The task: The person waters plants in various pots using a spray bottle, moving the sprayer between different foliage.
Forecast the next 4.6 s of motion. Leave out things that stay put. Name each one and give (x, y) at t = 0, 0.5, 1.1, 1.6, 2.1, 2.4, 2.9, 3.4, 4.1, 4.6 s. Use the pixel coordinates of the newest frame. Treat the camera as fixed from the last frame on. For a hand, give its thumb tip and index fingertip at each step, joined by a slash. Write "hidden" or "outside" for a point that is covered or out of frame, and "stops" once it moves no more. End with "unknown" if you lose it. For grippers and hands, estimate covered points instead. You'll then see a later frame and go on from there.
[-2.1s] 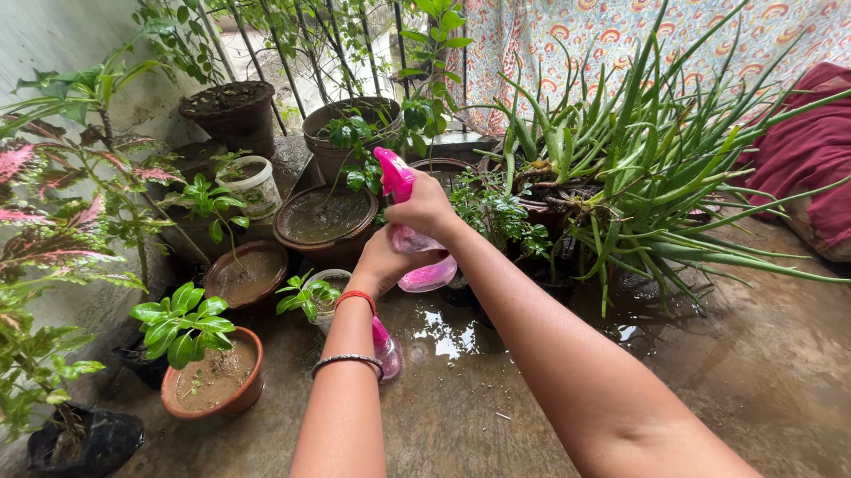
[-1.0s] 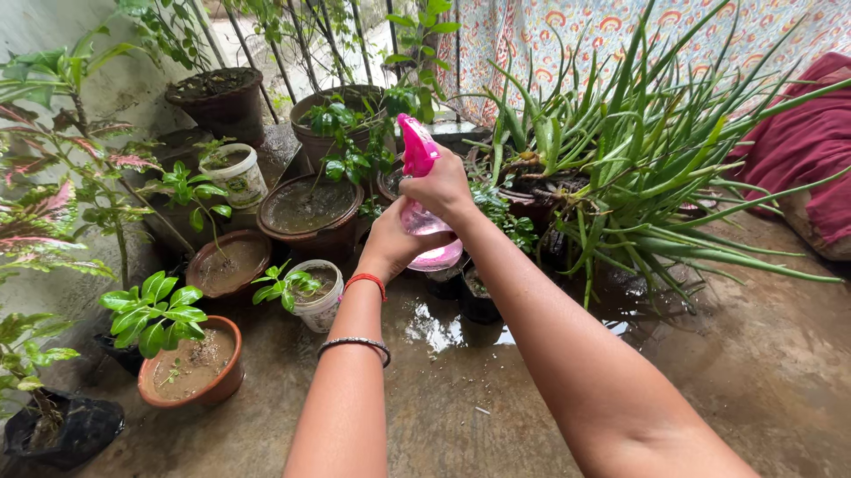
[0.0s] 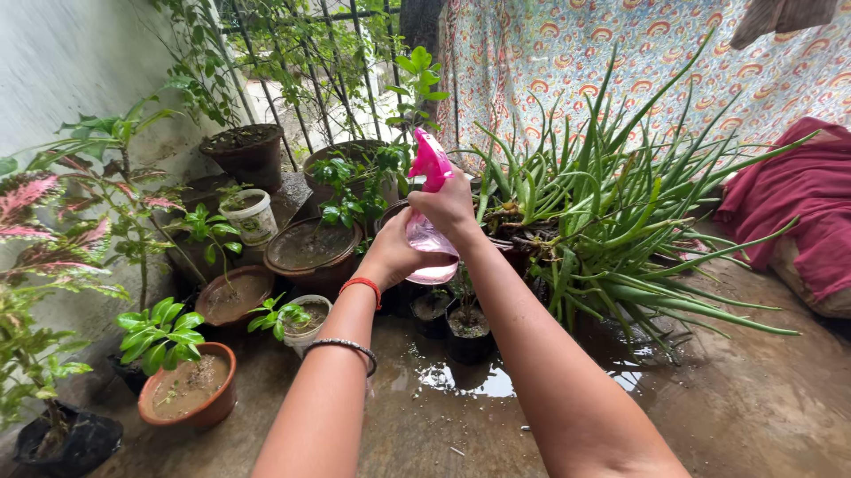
pink spray bottle: (431, 215) (329, 245) (235, 286) (213, 302) (185, 274) (165, 265) (153, 264) (184, 268) (226, 290) (250, 317)
left hand: (453, 260)/(427, 207) (351, 288)/(327, 240) (261, 321)/(244, 280) (237, 331)/(222, 299) (211, 312)/(189, 267) (194, 311)/(170, 258) (185, 311)/(160, 254) (214, 311)/(189, 256) (258, 324)/(240, 284) (274, 346)/(270, 312)
right hand: (414, 195)/(416, 165) (310, 226)/(307, 196) (210, 272)/(207, 250) (181, 292)/(181, 270) (158, 260)/(152, 236) (138, 250)/(128, 220) (100, 258)/(101, 213) (154, 257)/(151, 233) (196, 280)/(200, 258) (220, 307)/(227, 292)

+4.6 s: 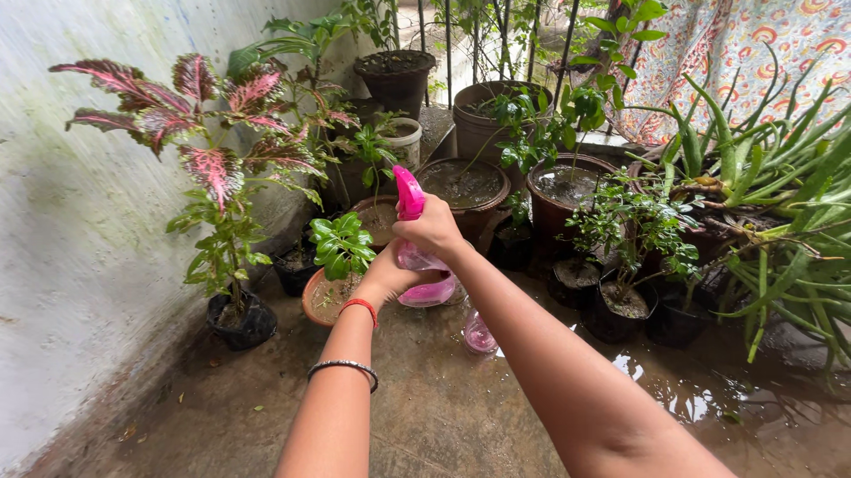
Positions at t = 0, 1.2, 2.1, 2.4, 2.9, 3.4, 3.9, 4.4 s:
pink spray bottle: (420, 242) (418, 229) (266, 219) (230, 234) (269, 241) (371, 286) (400, 316) (392, 308)
left hand: (442, 276)/(435, 241) (441, 267)/(421, 228) (309, 271)/(273, 200) (276, 286)/(242, 215) (308, 293)/(280, 228) (398, 328)/(387, 288) (423, 349)/(413, 316) (414, 342)/(408, 316)
right hand: (397, 226)/(401, 212) (395, 210)/(400, 188) (223, 199)/(226, 175) (181, 220)/(183, 188) (232, 227)/(237, 204) (346, 278)/(345, 261) (375, 308)/(378, 299) (367, 297)/(371, 281)

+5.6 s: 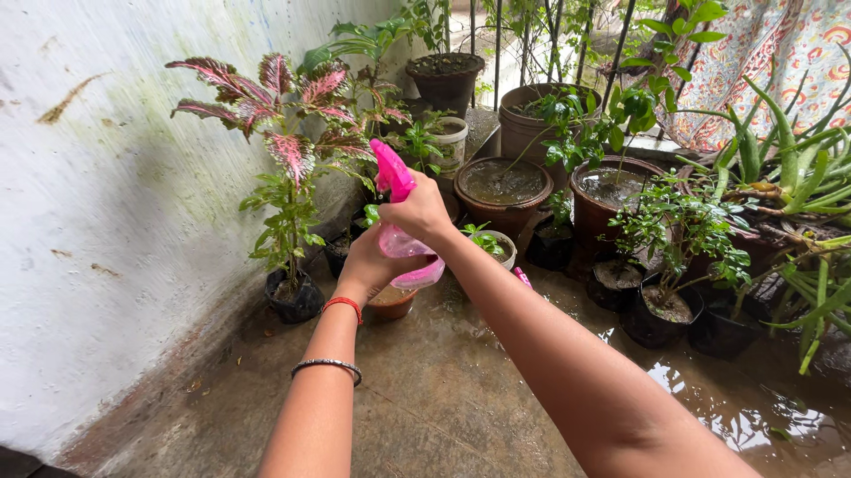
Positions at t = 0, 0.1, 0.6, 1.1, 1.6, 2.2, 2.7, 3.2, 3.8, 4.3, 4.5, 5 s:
pink spray bottle: (404, 223) (401, 215) (396, 184) (369, 191) (342, 203) (426, 210) (478, 262) (495, 291) (491, 297) (481, 290) (470, 270) (464, 232)
left hand: (428, 262)/(409, 228) (426, 254)/(410, 219) (421, 227)/(393, 180) (402, 235)/(366, 180) (372, 244)/(347, 188) (450, 252)/(424, 199) (496, 299)/(488, 261) (513, 322)/(506, 290) (508, 327)/(500, 300) (497, 319)/(490, 295) (490, 300)/(480, 270) (485, 270)/(466, 231)
right hand: (383, 208)/(385, 187) (383, 202)/(384, 180) (377, 164)/(375, 144) (341, 178)/(340, 160) (314, 192)/(311, 170) (401, 196)/(398, 168) (461, 246)/(462, 227) (480, 273)/(484, 259) (482, 278)/(486, 274) (468, 272)/(471, 263) (459, 250)/(461, 240) (450, 214)/(452, 201)

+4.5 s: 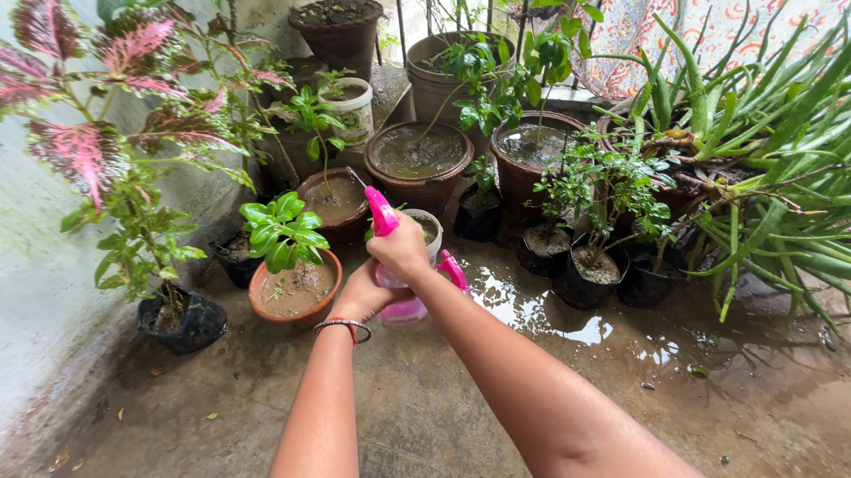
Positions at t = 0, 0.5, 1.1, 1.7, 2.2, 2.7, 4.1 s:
pink spray bottle: (392, 260) (376, 220) (319, 217) (359, 169) (510, 127) (593, 147) (518, 188)
left hand: (417, 292)/(404, 258) (404, 262)/(378, 218) (362, 261)/(328, 203) (403, 228)/(365, 147) (540, 189)/(515, 109) (629, 204)/(594, 136) (547, 236)/(514, 182)
right hand: (376, 239)/(378, 226) (357, 200)/(357, 184) (286, 201)/(277, 171) (330, 141)/(333, 121) (493, 87)/(493, 65) (578, 109)/(584, 91) (497, 169)/(505, 151)

